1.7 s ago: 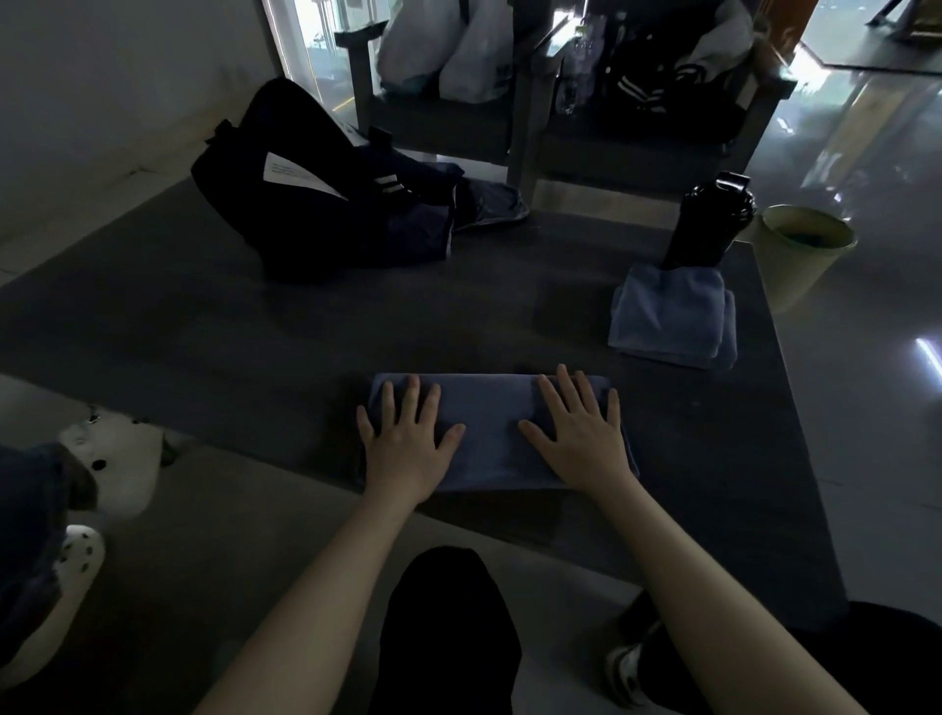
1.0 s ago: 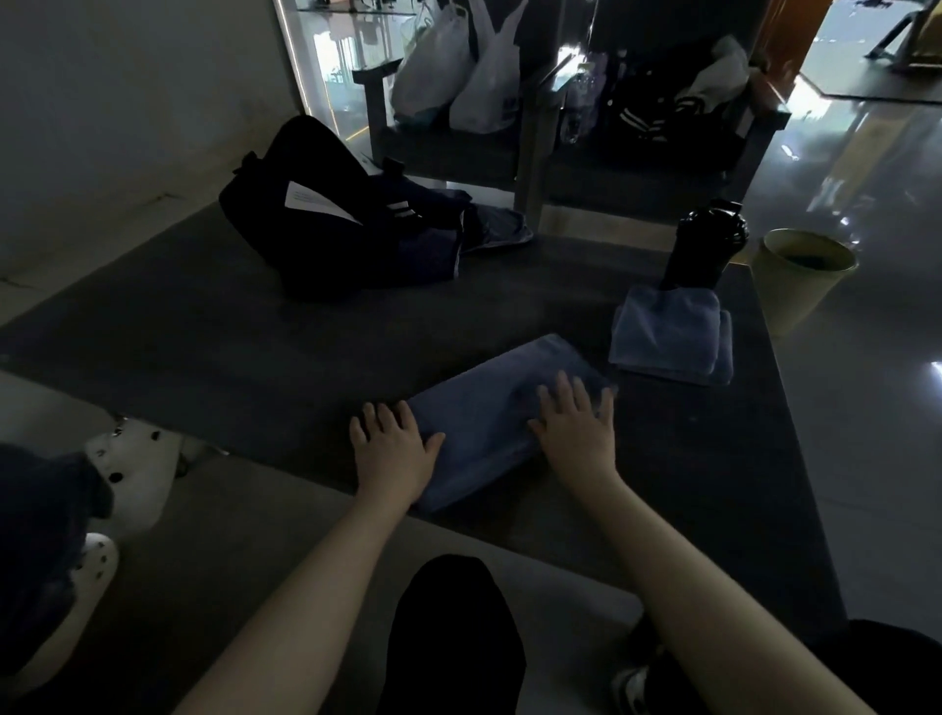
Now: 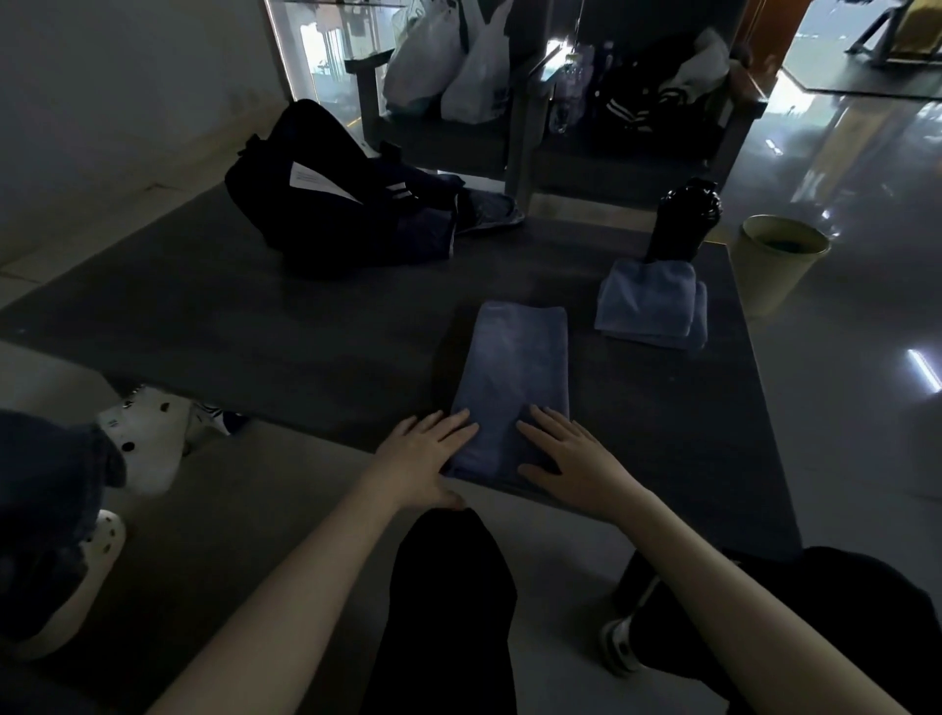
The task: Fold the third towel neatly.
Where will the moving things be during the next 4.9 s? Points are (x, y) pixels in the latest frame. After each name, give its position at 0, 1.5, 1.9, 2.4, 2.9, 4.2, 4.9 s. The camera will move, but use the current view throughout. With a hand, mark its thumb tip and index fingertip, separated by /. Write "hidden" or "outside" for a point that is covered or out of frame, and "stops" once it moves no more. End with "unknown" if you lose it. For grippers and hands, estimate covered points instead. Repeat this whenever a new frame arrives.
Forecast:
blue-gray towel: (512, 388) (524, 359) (527, 363) (528, 375) (529, 381) (631, 302) (653, 297)
left hand: (463, 489)/(476, 417) (497, 339)/(497, 342) (497, 338)/(484, 328) (526, 344)/(518, 320) (527, 359)/(514, 327) (609, 269)/(591, 278) (631, 264)/(607, 276)
right hand: (514, 469)/(517, 416) (561, 356)/(564, 365) (572, 346)/(574, 354) (539, 354)/(552, 326) (538, 364)/(556, 335) (667, 291)/(674, 294) (685, 282)/(692, 292)

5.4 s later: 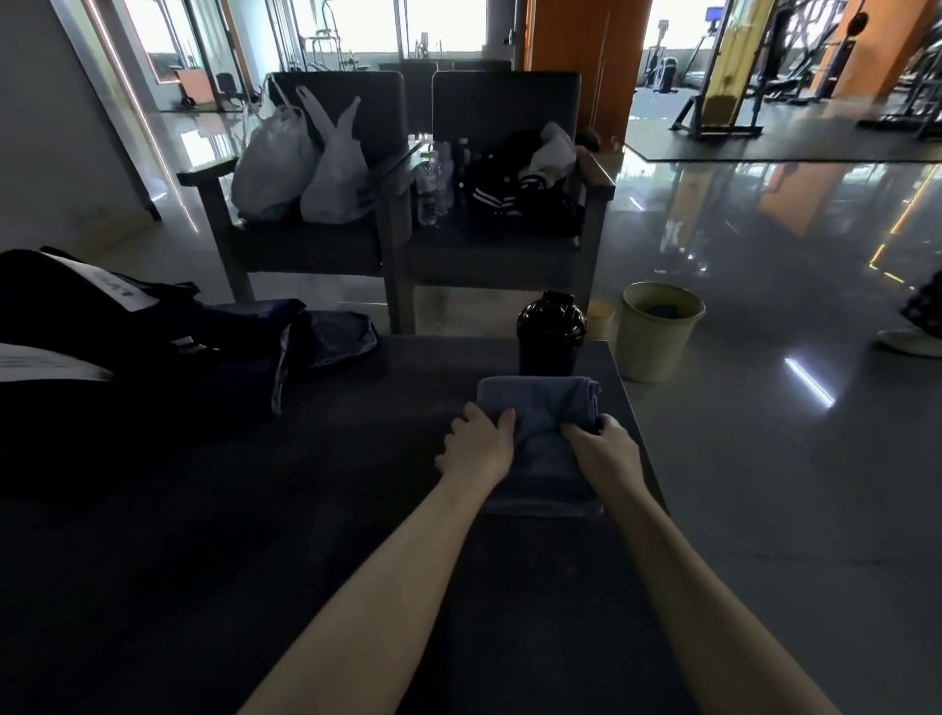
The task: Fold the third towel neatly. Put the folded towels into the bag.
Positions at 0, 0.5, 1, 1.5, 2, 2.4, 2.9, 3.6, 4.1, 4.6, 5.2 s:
blue-gray towel: (539, 439) (539, 447) (507, 516) (500, 518) (512, 553) (441, 524) (226, 395) (184, 379) (140, 369) (141, 346) (157, 332)
stack of folded blue-gray towels: (542, 503) (544, 514) (513, 598) (513, 600) (523, 647) (453, 664) (187, 477) (151, 409) (110, 388) (119, 363) (205, 316)
navy duffel bag with white labels: (130, 357) (130, 357) (130, 357) (130, 357) (130, 357) (130, 357) (130, 357) (134, 346) (124, 316) (98, 300) (133, 344)
left hand: (508, 407)/(465, 407) (516, 428)/(478, 420) (497, 493)/(482, 444) (485, 485)/(471, 439) (477, 502)/(466, 454) (374, 413)/(363, 358) (47, 244)/(91, 247) (121, 291)/(150, 294) (156, 230)/(158, 244) (126, 212)/(134, 225) (143, 319)/(166, 262)
right hand: (566, 422)/(576, 429) (544, 421)/(567, 448) (515, 488)/(532, 502) (498, 485)/(529, 482) (512, 505)/(534, 495) (432, 423)/(466, 426) (157, 248)/(227, 258) (161, 292)/(209, 287) (121, 282)/(169, 266) (134, 257)/(188, 262) (204, 301)/(223, 302)

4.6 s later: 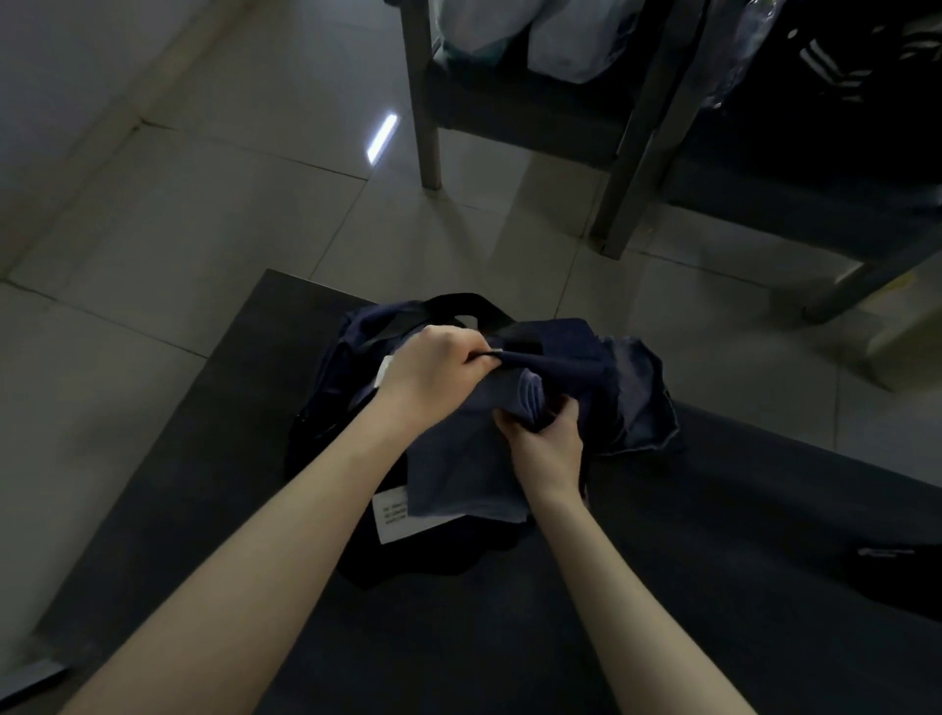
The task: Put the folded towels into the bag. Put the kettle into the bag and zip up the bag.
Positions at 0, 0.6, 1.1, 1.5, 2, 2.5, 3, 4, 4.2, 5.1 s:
blue-gray towel: (469, 448) (475, 420) (464, 409) (457, 395) (447, 397) (464, 407) (469, 437) stops
stack of folded blue-gray towels: (474, 504) (534, 429) (532, 416) (519, 399) hidden hidden hidden hidden hidden hidden
black shaker bottle (kettle): (899, 575) (899, 575) (899, 575) (899, 575) (899, 575) (899, 575) (899, 575) (899, 575) outside (781, 540)
left hand: (496, 348)/(491, 347) (511, 489)/(521, 395) (521, 491)/(486, 421) (493, 462)/(475, 401) (523, 443)/(490, 396) (523, 446)/(521, 428) (371, 430)/(377, 398) (773, 584)/(777, 530) (867, 613)/(866, 557) (734, 530)/(725, 490)
right hand: (500, 407)/(540, 390) (554, 443)/(558, 420) (564, 438)/(563, 427) (538, 459)/(546, 464) (571, 481)/(576, 486) (569, 475)/(566, 477) (495, 484)/(493, 435) outside outside (814, 587)/(871, 532)

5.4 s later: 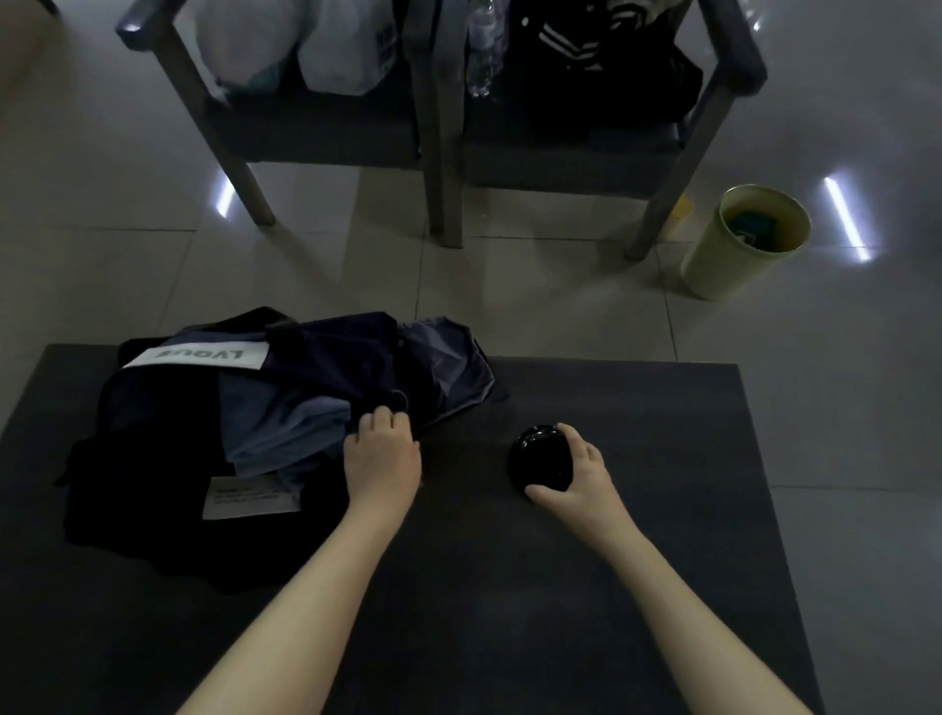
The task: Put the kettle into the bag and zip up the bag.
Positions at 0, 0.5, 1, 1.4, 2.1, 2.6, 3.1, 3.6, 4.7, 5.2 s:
black shaker bottle (kettle): (540, 458) (511, 448) (449, 451) (449, 455) (437, 462) (429, 453) hidden hidden hidden hidden
navy duffel bag with white labels: (250, 445) (245, 449) (246, 481) (245, 488) (235, 488) (221, 494) (216, 494) (253, 484) (255, 485) (282, 474)
left hand: (416, 436)/(402, 414) (368, 433)/(360, 421) (355, 504)/(339, 465) (355, 521)/(363, 508) (358, 514)/(311, 477) (334, 484)/(337, 481) (360, 470)/(361, 467) (373, 501)/(378, 500) (148, 521)/(166, 506) (83, 450)/(66, 423)
right hand: (528, 487)/(556, 422) (486, 475)/(523, 411) (403, 480)/(446, 424) (411, 484)/(435, 437) (399, 494)/(424, 443) (394, 474)/(422, 433) (398, 474)/(392, 472) (409, 483)/(389, 486) (257, 520)/(243, 481) (223, 487)/(219, 426)

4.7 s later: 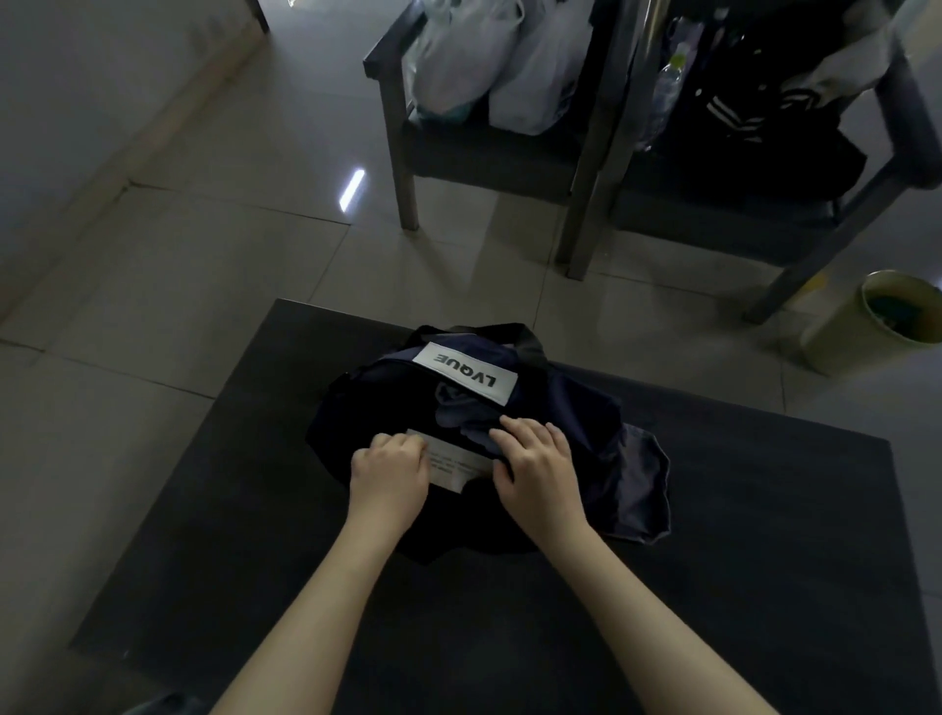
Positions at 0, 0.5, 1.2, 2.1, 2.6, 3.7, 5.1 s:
left hand: (423, 447)/(422, 440) (357, 384)/(338, 361) (333, 372)/(337, 385) (326, 366)/(336, 386) (327, 373)/(334, 392) (328, 375)/(337, 397) (416, 452)/(428, 425)
right hand: (499, 467)/(496, 433) (456, 437)/(461, 388) (473, 429)/(465, 385) (359, 411)/(366, 396) (350, 403)/(349, 397) (352, 407)/(352, 410) (442, 441)/(438, 436)

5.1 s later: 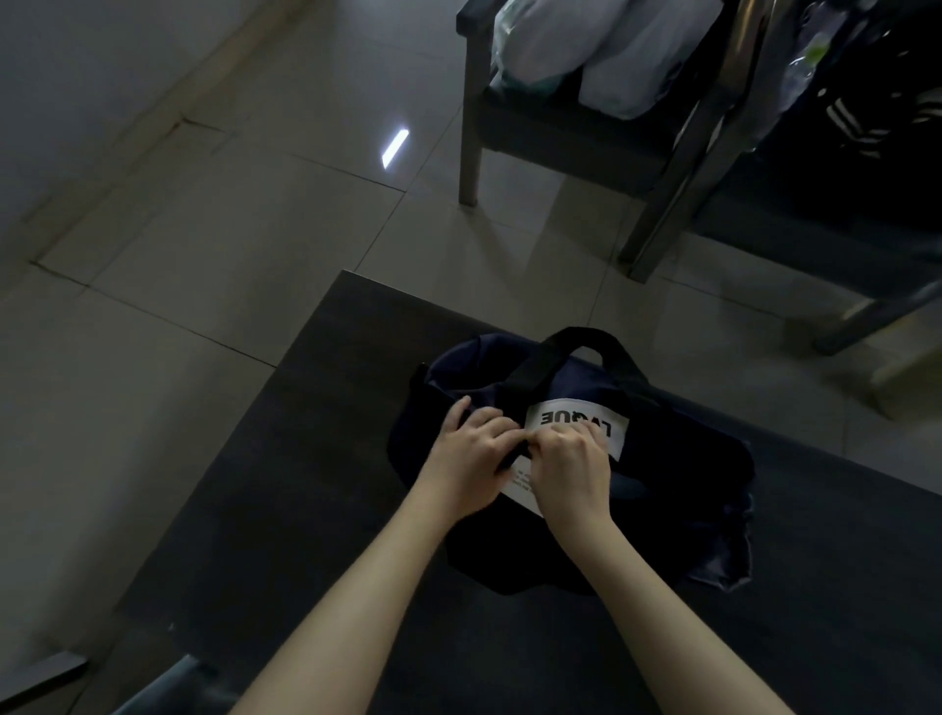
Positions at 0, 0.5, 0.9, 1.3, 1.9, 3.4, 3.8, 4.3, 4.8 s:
navy duffel bag with white labels: (571, 464) (567, 467) (572, 470) (573, 471) (575, 469) (605, 525) (587, 516) (603, 549) (620, 625)
left hand: (504, 473)/(521, 445) (503, 420)/(502, 413) (530, 453)/(537, 430) (596, 516)/(600, 488) (591, 456)/(596, 452) (687, 650)/(670, 603) (679, 664)/(665, 644) (661, 608)/(643, 606) outside
right hand: (535, 465)/(533, 460) (597, 503)/(599, 492) (628, 513)/(627, 504) (631, 516)/(638, 516) (747, 529)/(746, 532) (760, 648)/(780, 640) (723, 627)/(731, 630) (749, 669)/(774, 694) outside

